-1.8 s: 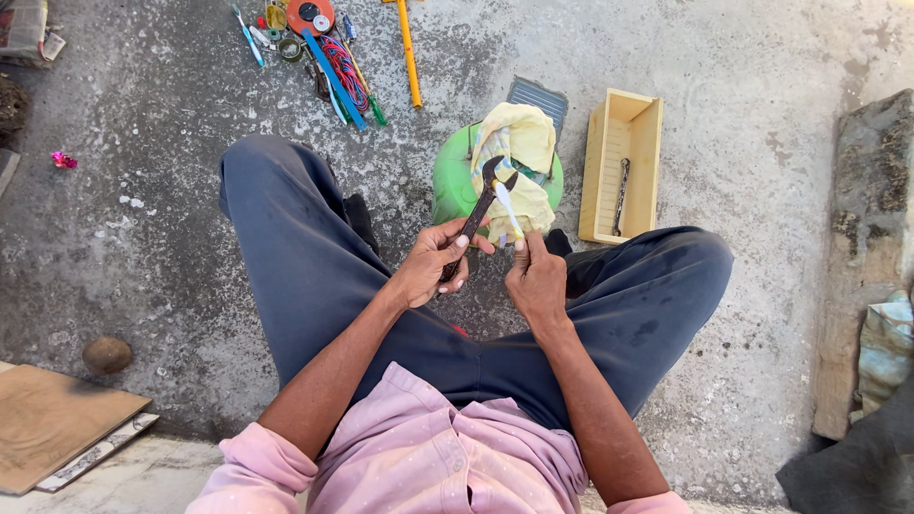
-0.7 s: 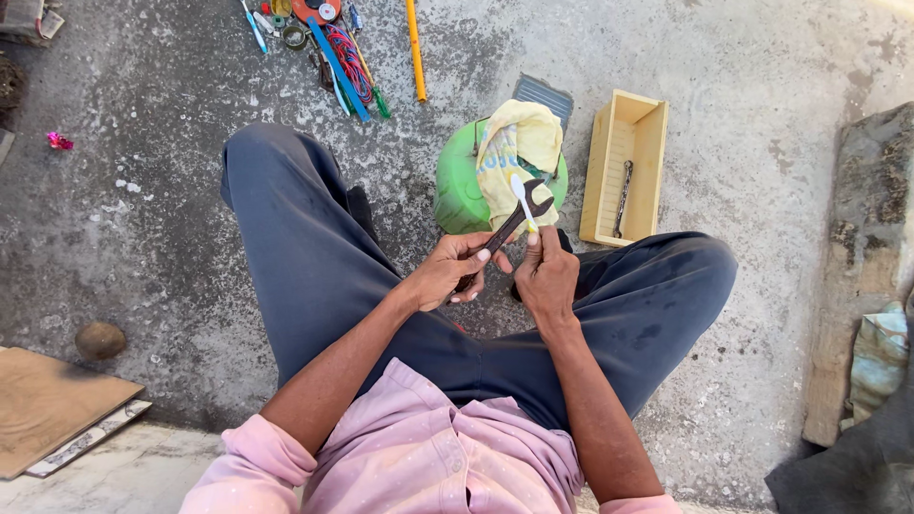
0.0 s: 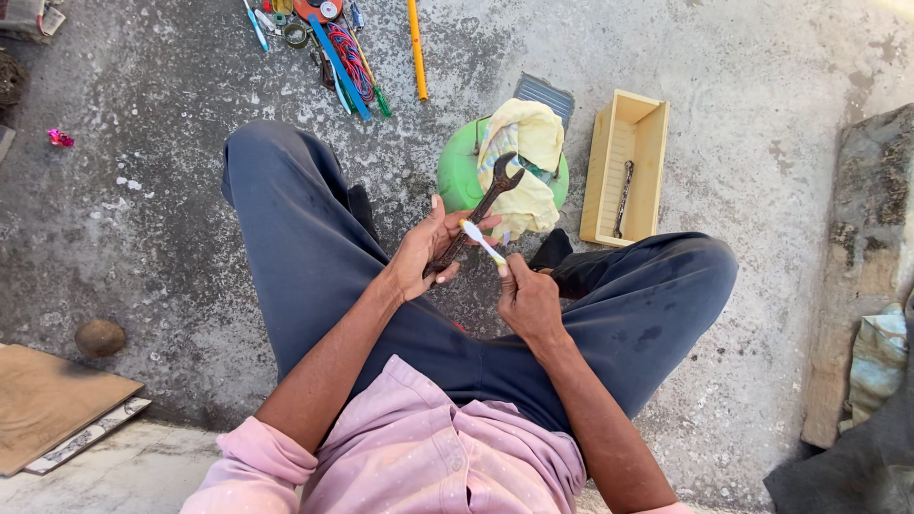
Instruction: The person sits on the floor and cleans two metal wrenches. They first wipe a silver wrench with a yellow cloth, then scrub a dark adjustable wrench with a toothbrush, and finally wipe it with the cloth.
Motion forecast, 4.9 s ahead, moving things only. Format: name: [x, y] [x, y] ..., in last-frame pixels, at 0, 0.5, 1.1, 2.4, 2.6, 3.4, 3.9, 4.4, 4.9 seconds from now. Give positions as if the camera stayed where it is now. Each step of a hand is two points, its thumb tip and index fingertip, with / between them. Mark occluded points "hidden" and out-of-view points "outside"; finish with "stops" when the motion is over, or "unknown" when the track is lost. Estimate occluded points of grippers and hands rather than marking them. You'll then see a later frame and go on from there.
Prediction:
dark rusty wrench: [474, 217] [478, 219] [482, 215] [496, 222] [482, 214] [480, 222] [483, 217] [481, 217] [483, 226]
white and yellow toothbrush: [496, 257] [512, 231] [530, 215] [551, 222] [510, 250] [502, 246] [522, 219] [522, 226] [543, 209]
left hand: [437, 195]/[492, 208] [439, 197]/[493, 210] [476, 231]/[495, 213] [478, 237]/[495, 228] [470, 229]/[486, 221] [477, 238]/[488, 216] [476, 242]/[486, 213] stops
right hand: [509, 256]/[515, 264] [508, 252]/[514, 263] [531, 231]/[532, 238] [554, 236]/[553, 254] [516, 260]/[521, 276] [515, 247]/[524, 258] [524, 238]/[529, 250] [529, 236]/[532, 245] [540, 228]/[540, 240]

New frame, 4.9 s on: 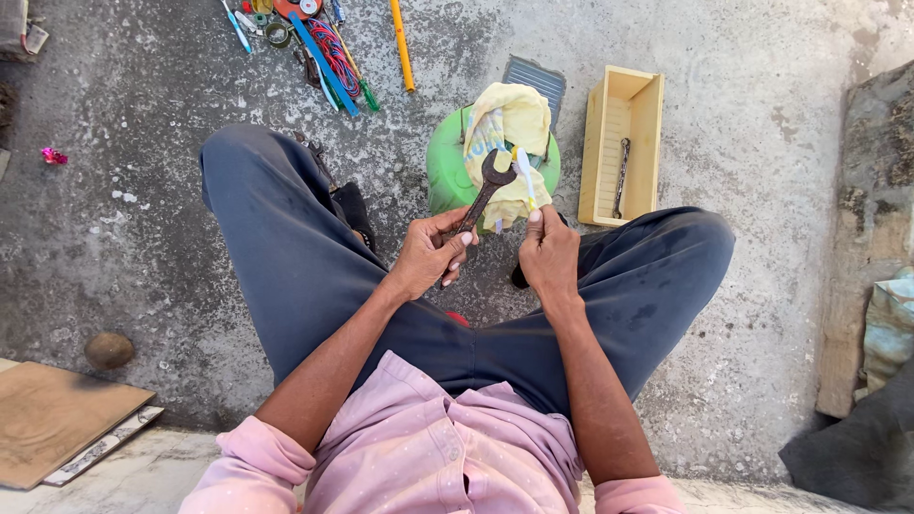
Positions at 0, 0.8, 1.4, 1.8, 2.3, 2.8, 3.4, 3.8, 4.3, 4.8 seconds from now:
white and yellow toothbrush: [531, 196] [504, 210] [524, 197] [506, 205] [522, 197] [531, 212] [536, 218] [519, 227] [501, 231] [516, 216]
left hand: [469, 236]/[476, 207] [467, 239]/[470, 213] [461, 236]/[468, 208] [468, 236]/[471, 211] [473, 240]/[475, 215] [466, 238]/[475, 211] [457, 242]/[470, 216] [454, 240]/[466, 212] [463, 236]/[476, 212] [463, 243]/[476, 225]
right hand: [530, 215]/[530, 227] [512, 225]/[521, 237] [528, 212]/[538, 222] [510, 222]/[515, 233] [527, 212]/[527, 230] [533, 222]/[533, 224] [541, 223]/[542, 227] [524, 228]/[505, 246] [510, 231]/[515, 218] [517, 232]/[518, 221]

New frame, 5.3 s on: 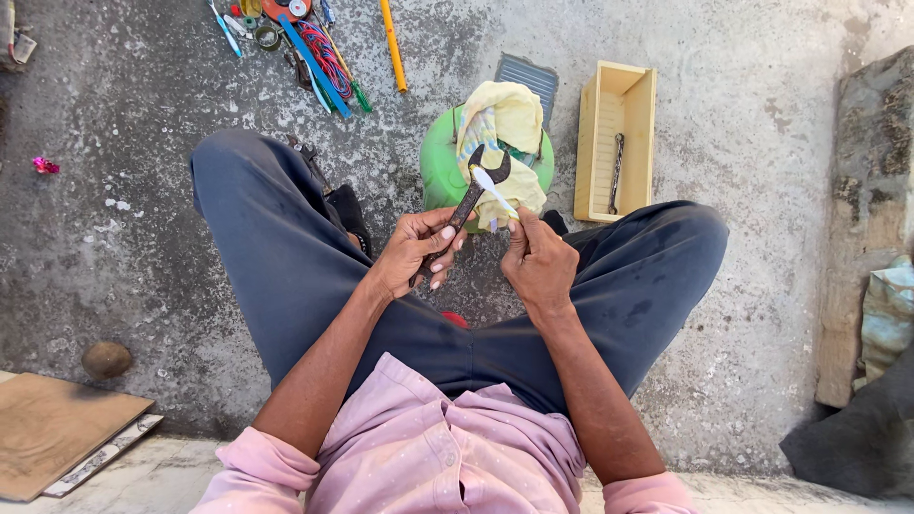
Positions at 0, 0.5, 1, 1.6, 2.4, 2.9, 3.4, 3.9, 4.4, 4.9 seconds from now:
dark rusty wrench: [461, 213] [469, 206] [452, 206] [452, 198] [443, 198] [452, 203] [455, 200] [455, 197] [454, 201] [437, 217]
white and yellow toothbrush: [507, 207] [511, 202] [475, 242] [467, 243] [452, 262] [477, 229] [490, 210] [470, 230] [467, 245] [711, 280]
left hand: [453, 231]/[472, 214] [460, 241]/[471, 202] [442, 225]/[470, 212] [410, 192]/[455, 196] [388, 183]/[454, 188] [399, 189]/[462, 190] [404, 189]/[466, 191] [400, 183]/[469, 190] [407, 188]/[467, 192] [398, 202]/[440, 211]
right hand: [515, 218]/[520, 206] [511, 220]/[515, 209] [487, 241]/[491, 227] [471, 252]/[475, 240] [465, 262]/[468, 247] [481, 236]/[484, 228] [492, 225]/[495, 215] [477, 240]/[481, 228] [476, 249]/[480, 236] [702, 299]/[695, 292]

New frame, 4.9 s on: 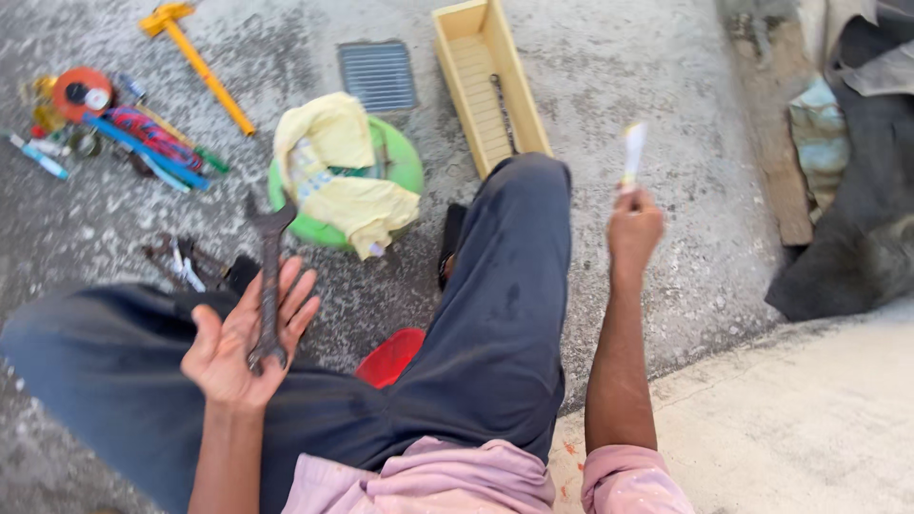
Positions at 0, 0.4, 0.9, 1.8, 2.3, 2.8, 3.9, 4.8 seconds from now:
dark rusty wrench: [270, 283] [235, 283] [267, 256] [283, 309] [287, 273] [278, 284] [296, 272] [286, 248]
white and yellow toothbrush: [630, 168] hidden hidden [452, 209] [340, 302] [331, 307] [356, 249] [347, 287]
left hand: [189, 312]/[282, 263] [159, 316]/[242, 276] [190, 279]/[271, 244] [196, 300]/[289, 259] [213, 289]/[300, 251] [193, 304]/[290, 261] [264, 292]/[298, 249] [279, 296]/[287, 247]
right hand: [628, 195]/[619, 189] [524, 244]/[535, 250] [556, 240]/[567, 251] [464, 220]/[450, 230] [348, 310]/[350, 296] [336, 316]/[338, 302] [362, 264]/[365, 250] [352, 289]/[351, 272]

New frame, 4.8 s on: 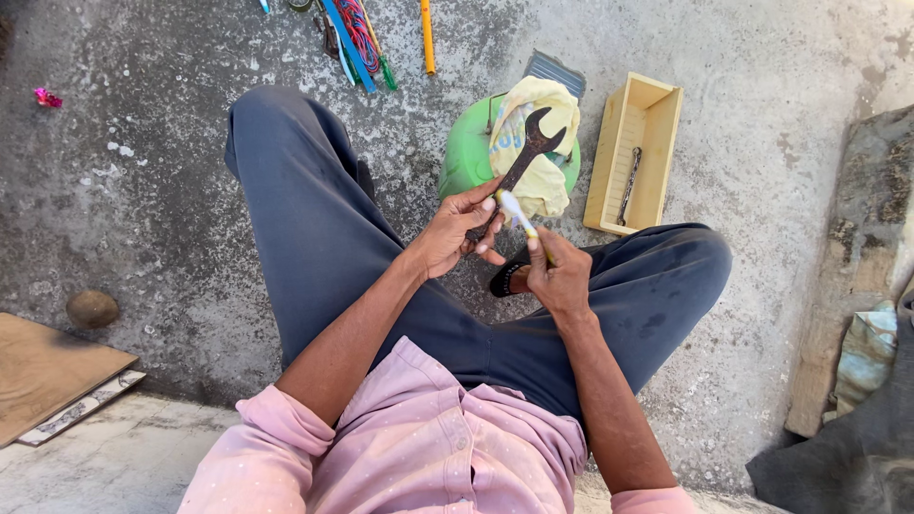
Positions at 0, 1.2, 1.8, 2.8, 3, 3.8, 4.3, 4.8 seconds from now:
dark rusty wrench: [513, 176] [507, 204] [518, 180] [518, 179] [517, 191] [517, 194] [508, 186] [505, 188]
white and yellow toothbrush: [530, 230] [545, 214] [525, 236] [530, 220] [556, 206] [558, 202] [509, 237] [515, 235]
left hand: [489, 203]/[503, 177] [474, 181]/[515, 209] [481, 181]/[515, 186] [478, 184]/[504, 196] [469, 176]/[514, 204] [466, 173]/[516, 193] [450, 168]/[501, 194] [448, 168]/[497, 192]
right hand: [535, 233]/[539, 222] [538, 228]/[542, 218] [534, 236]/[536, 226] [534, 228]/[539, 218] [551, 215]/[555, 207] [550, 220]/[555, 212] [518, 242]/[522, 232] [517, 240]/[523, 230]

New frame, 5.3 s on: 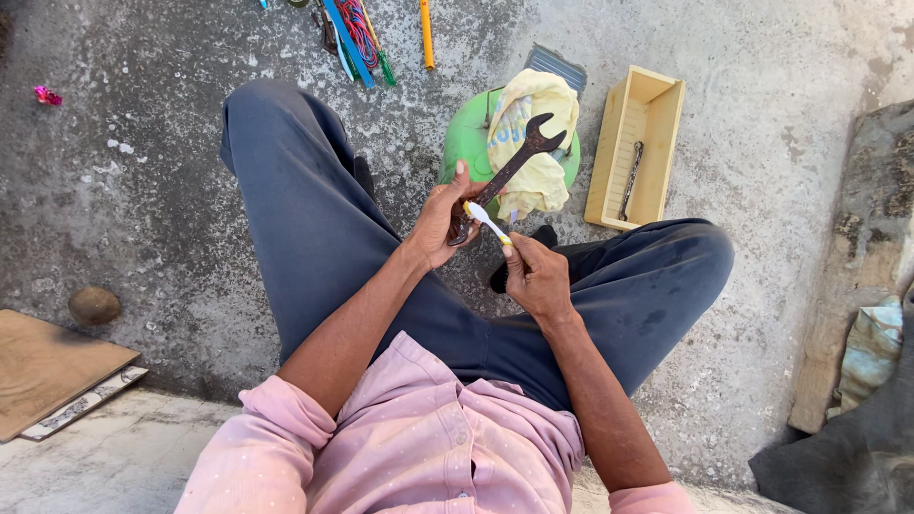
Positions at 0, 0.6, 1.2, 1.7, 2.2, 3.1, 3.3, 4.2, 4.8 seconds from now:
dark rusty wrench: [503, 176] [502, 177] [466, 168] [474, 168] [459, 163] [488, 174] [492, 175] [500, 191] [501, 190]
white and yellow toothbrush: [503, 237] [507, 235] [487, 242] [481, 247] [482, 241] [484, 229] [498, 221] [527, 202] [521, 212]
left hand: [460, 165]/[502, 193] [488, 184]/[496, 205] [450, 158]/[478, 197] [457, 160]/[516, 174] [453, 167]/[461, 136] [439, 150]/[508, 155] [436, 148]/[510, 158] [489, 199]/[514, 171] [508, 228]/[518, 169]
right hand: [509, 241]/[514, 230] [508, 242]/[510, 232] [489, 250]/[493, 238] [487, 253]/[490, 241] [485, 250]/[484, 243] [495, 233]/[500, 224] [505, 228]/[508, 219] [525, 216]/[528, 208] [535, 213]/[541, 203]

